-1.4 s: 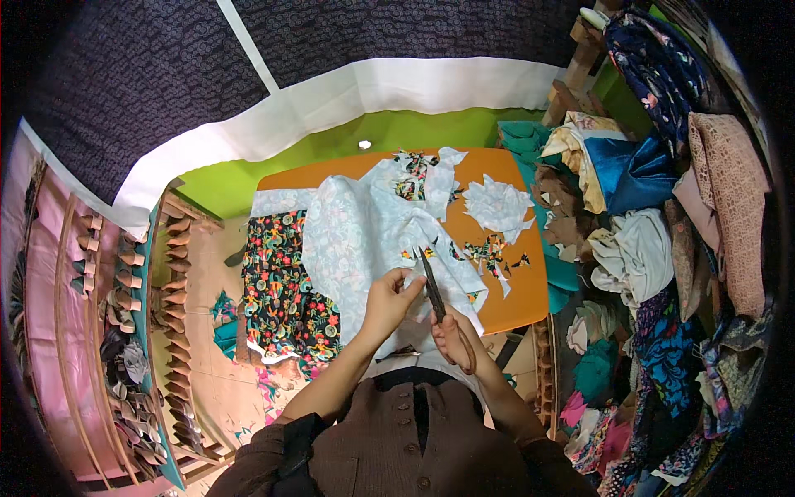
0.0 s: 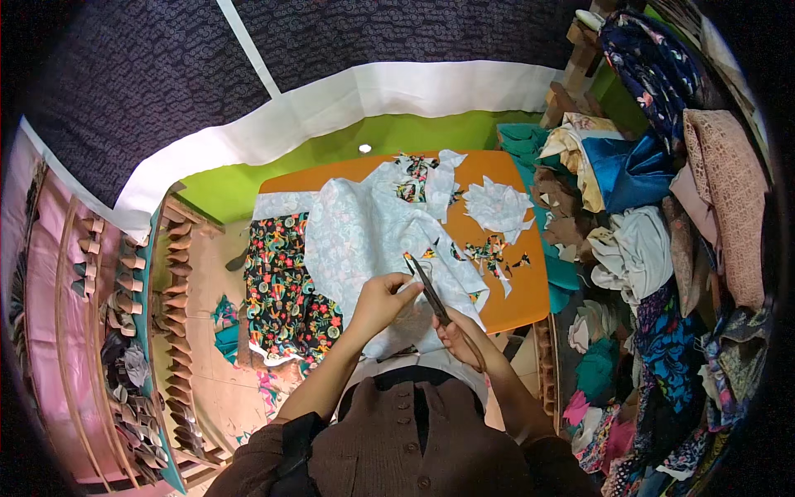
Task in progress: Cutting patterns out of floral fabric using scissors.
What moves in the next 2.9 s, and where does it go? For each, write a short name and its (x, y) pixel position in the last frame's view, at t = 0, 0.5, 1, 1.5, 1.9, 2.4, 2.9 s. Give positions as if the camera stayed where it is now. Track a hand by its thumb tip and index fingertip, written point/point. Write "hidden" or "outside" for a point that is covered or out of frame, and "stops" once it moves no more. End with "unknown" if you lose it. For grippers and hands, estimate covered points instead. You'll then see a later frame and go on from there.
large dark metal scissors: (435, 301) (432, 302) (434, 301) (438, 300) (445, 300) (460, 292) (473, 286)
floral fabric with pale reverse side: (363, 256) (361, 257) (362, 256) (362, 257) (368, 254) (373, 253) (379, 252)
left hand: (419, 284)/(418, 288) (418, 290)/(416, 292) (420, 288)/(418, 291) (419, 287)/(419, 293) (429, 280)/(429, 289) (443, 279)/(439, 290) (459, 279)/(454, 286)
right hand: (444, 322)/(435, 323) (437, 329)/(433, 325) (444, 332)/(435, 321) (445, 321)/(437, 321) (457, 324)/(440, 322) (472, 305)/(462, 315) (484, 307)/(477, 307)

